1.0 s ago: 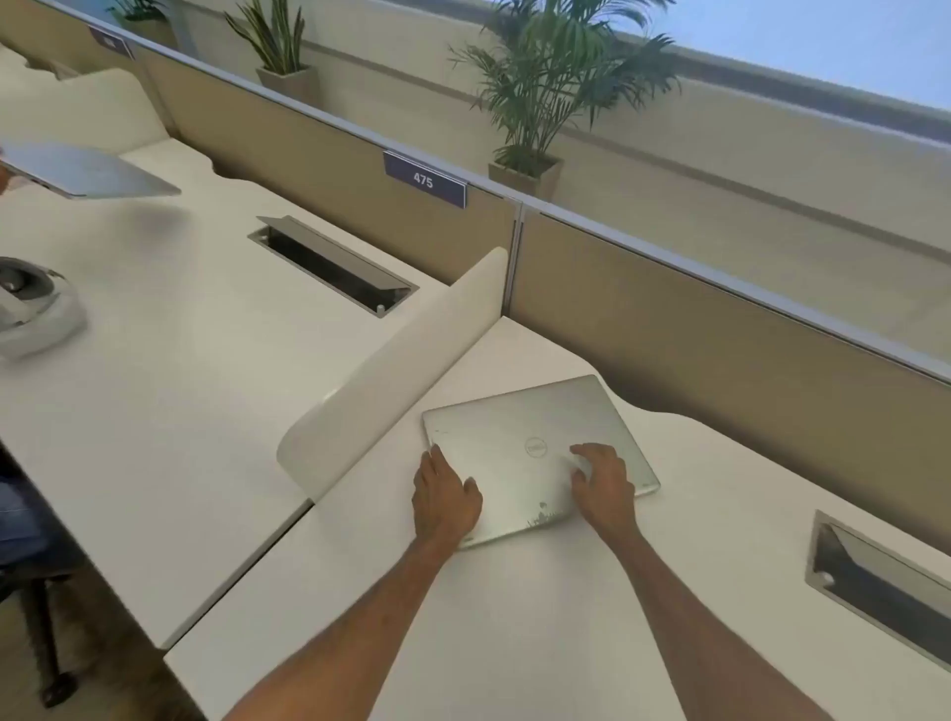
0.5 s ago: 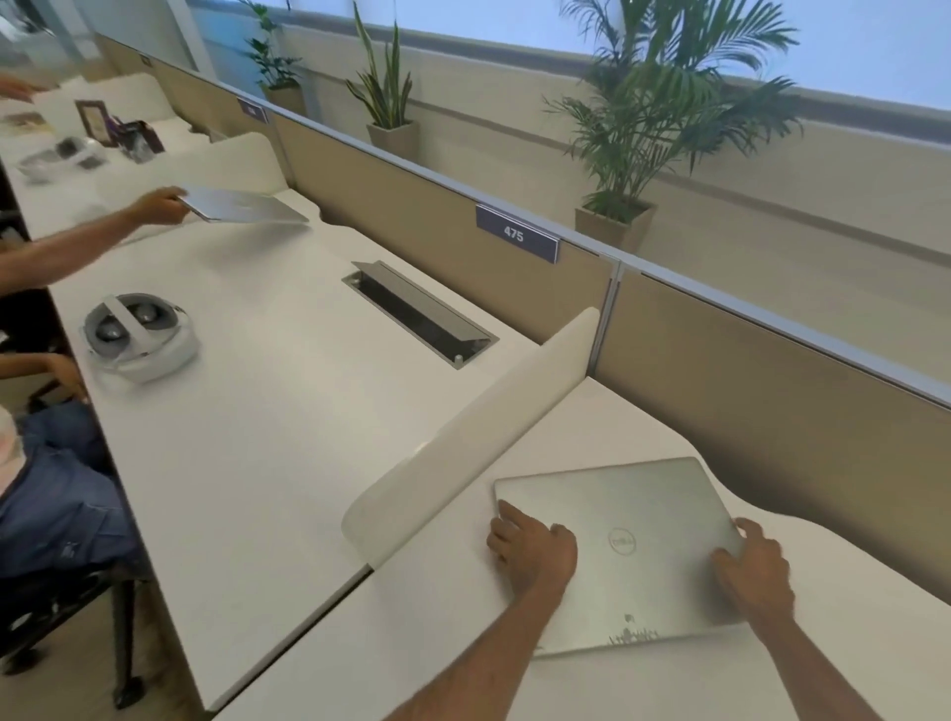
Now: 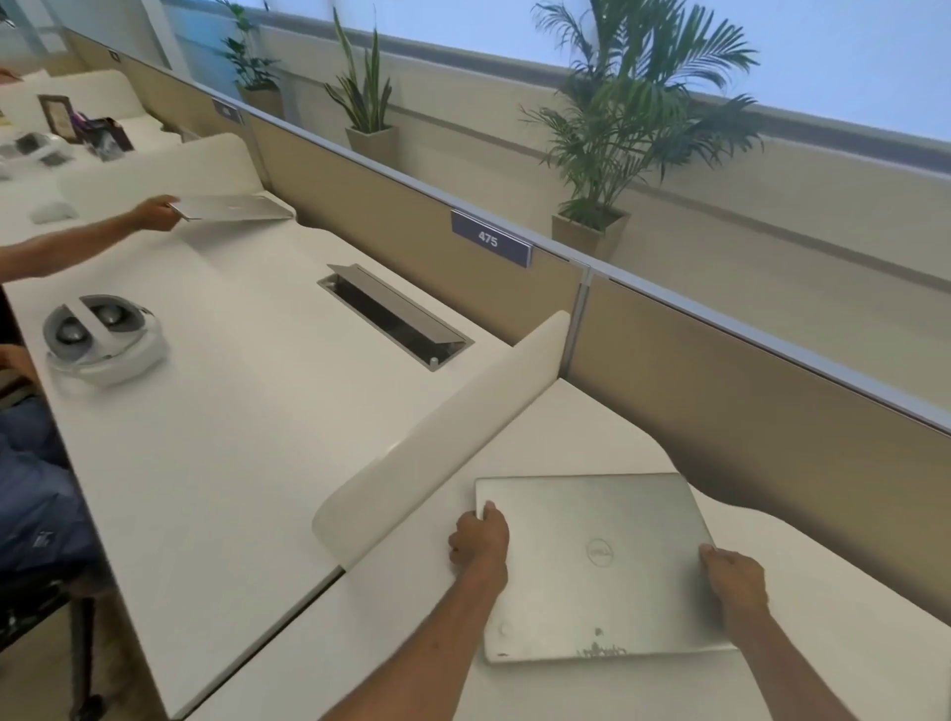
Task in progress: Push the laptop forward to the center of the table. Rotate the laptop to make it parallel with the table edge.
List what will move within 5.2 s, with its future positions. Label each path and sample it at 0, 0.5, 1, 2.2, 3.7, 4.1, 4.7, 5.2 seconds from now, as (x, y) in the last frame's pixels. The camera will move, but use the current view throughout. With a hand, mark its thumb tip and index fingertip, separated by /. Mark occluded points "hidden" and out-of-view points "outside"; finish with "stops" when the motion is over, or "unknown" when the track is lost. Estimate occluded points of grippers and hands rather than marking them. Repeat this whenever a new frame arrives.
silver Dell laptop: (599, 555) (658, 698) outside outside outside outside outside outside
left hand: (488, 505)/(475, 522) (525, 604)/(519, 616) outside outside outside outside outside outside
right hand: (698, 552)/(693, 569) outside outside outside outside outside outside outside

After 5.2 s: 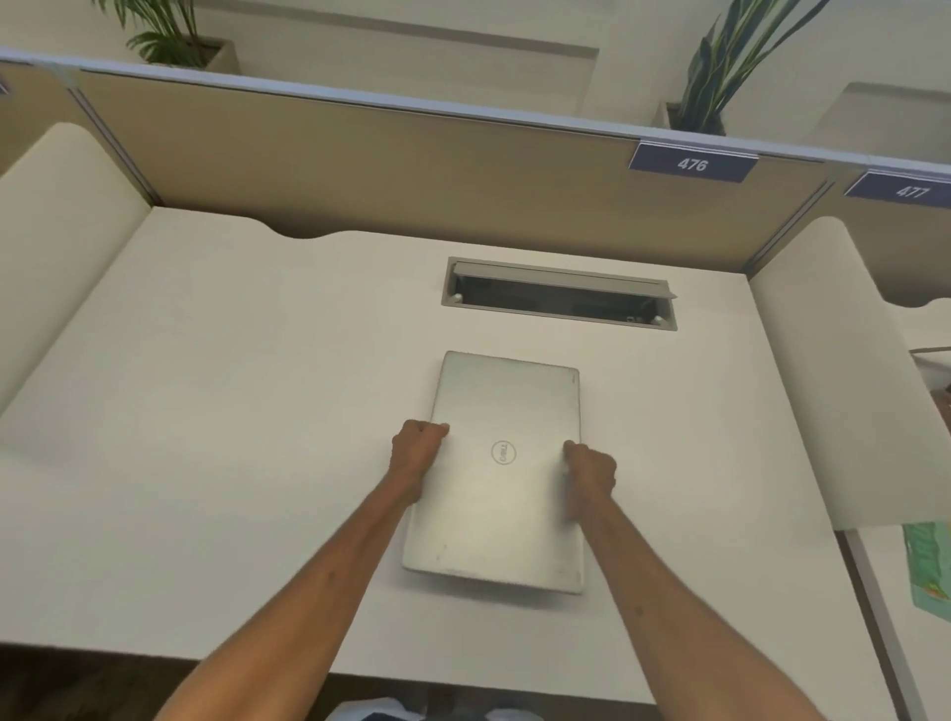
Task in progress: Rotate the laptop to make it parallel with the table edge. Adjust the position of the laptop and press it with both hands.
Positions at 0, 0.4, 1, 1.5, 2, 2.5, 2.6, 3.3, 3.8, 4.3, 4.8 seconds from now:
silver Dell laptop: (502, 453) (504, 455) (508, 461) (509, 462) (508, 463) (518, 477) stops
left hand: (448, 428)/(436, 434) (448, 468)/(434, 480) (466, 496)/(452, 509) (436, 428)/(421, 431) (437, 413)/(433, 404) (409, 475)/(421, 469) (411, 480)/(425, 474) (413, 477)/(421, 461) (409, 478)/(428, 448) (407, 478)/(432, 452) (403, 473)/(424, 449)
right hand: (568, 455)/(566, 471) (555, 422)/(554, 423) (545, 418)/(534, 415) (570, 474)/(601, 461) (594, 505)/(604, 531) (607, 476)/(603, 495) (611, 474)/(609, 495) (622, 484)/(633, 482) (624, 477)/(630, 486) stops

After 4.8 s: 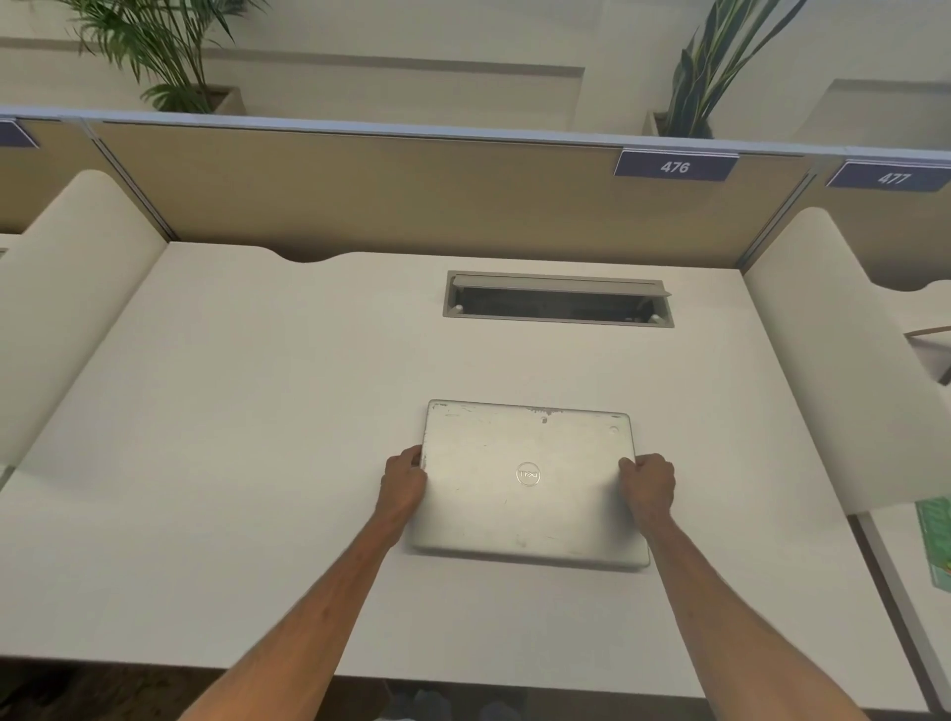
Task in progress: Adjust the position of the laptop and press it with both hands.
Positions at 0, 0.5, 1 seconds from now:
left hand: (413, 478)/(432, 455) (411, 496)/(442, 483) (421, 485)/(430, 476)

